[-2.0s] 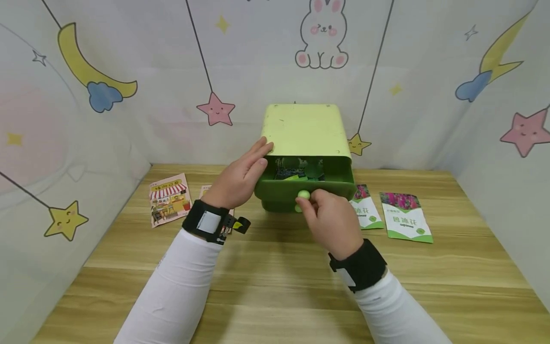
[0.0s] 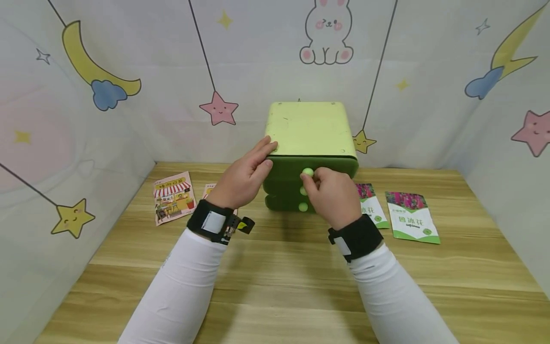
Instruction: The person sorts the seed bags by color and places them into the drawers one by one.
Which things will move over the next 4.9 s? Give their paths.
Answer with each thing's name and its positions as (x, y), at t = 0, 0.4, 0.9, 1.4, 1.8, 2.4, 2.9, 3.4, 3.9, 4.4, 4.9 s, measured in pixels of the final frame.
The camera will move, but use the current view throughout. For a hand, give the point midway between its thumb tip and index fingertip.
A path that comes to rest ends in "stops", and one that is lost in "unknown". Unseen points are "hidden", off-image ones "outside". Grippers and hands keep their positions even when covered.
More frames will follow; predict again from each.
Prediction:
green drawer with round knob: (297, 188) (297, 188) (297, 188) (297, 188) (297, 188) (297, 188) (297, 188) (297, 188) (308, 181) stops
right hand: (302, 183) (302, 181) (302, 180) (302, 178) (302, 186) (303, 194) (301, 196) stops

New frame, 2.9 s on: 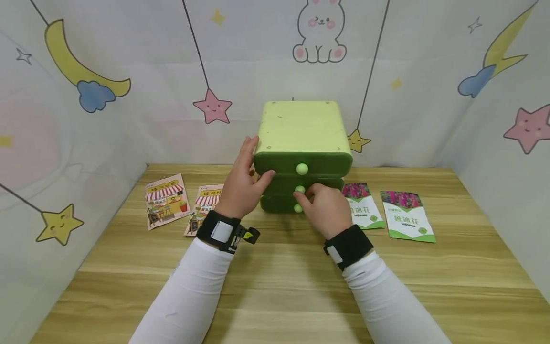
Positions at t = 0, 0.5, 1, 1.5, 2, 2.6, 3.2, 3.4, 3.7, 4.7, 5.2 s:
green drawer with round knob: (301, 185) (301, 185) (300, 184) (299, 184) (300, 186) (301, 187) (302, 189) (302, 191) (302, 193) (300, 200) (302, 206)
right hand: (296, 197) (294, 199) (295, 200) (295, 200) (295, 200) (295, 201) (296, 203) (296, 204) (296, 206) (297, 213) (297, 217)

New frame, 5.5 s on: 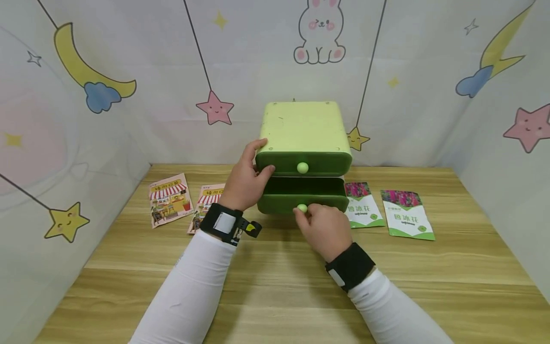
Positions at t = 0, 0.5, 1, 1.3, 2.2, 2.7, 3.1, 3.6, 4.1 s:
green drawer with round knob: (302, 200) (303, 201) (303, 203) (303, 204) (303, 207) (302, 209) (302, 210) (302, 211) hidden
right hand: (299, 218) (299, 222) (299, 225) (300, 228) (299, 235) (299, 238) stops

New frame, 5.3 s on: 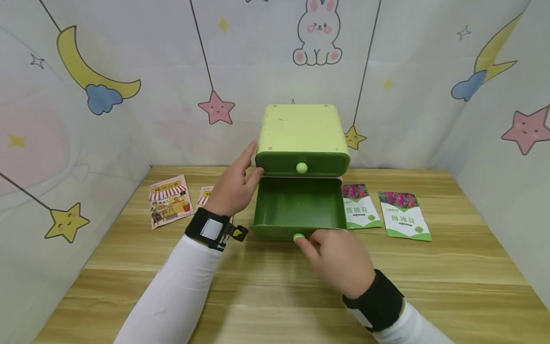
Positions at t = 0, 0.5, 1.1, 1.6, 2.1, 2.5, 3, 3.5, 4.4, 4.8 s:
left hand: (256, 155) (248, 166) (241, 182) (237, 189) (235, 193) (234, 197) unknown
right hand: (303, 247) (334, 221) (345, 205) (371, 198) (387, 202) (394, 210) (397, 219) (398, 225) (411, 217) (412, 208)

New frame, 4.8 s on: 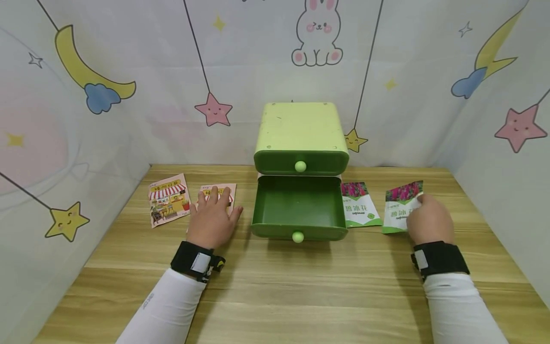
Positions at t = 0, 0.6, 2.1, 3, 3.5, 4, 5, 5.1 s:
green and white flower seed bag: (402, 206) (405, 190) hidden (312, 197) (306, 200) (305, 202) (294, 203) (294, 202)
right hand: (412, 205) (421, 186) (391, 180) (345, 195) (333, 197) (325, 201) (317, 205) (319, 204)

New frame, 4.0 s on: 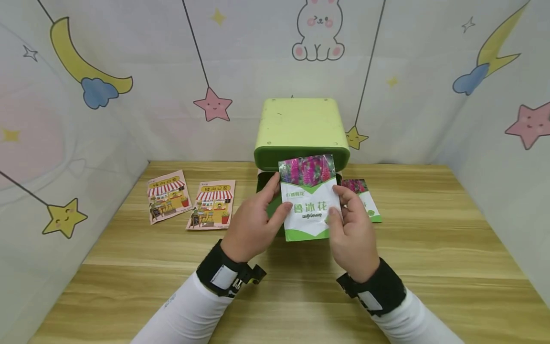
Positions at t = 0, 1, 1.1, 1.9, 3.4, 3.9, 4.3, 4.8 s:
green and white flower seed bag: (309, 198) (298, 199) (296, 199) (288, 198) (290, 206) stops
left hand: (281, 186) (275, 184) (273, 183) (265, 180) (273, 189) stops
right hand: (326, 198) (318, 202) (320, 201) (335, 193) (346, 187) stops

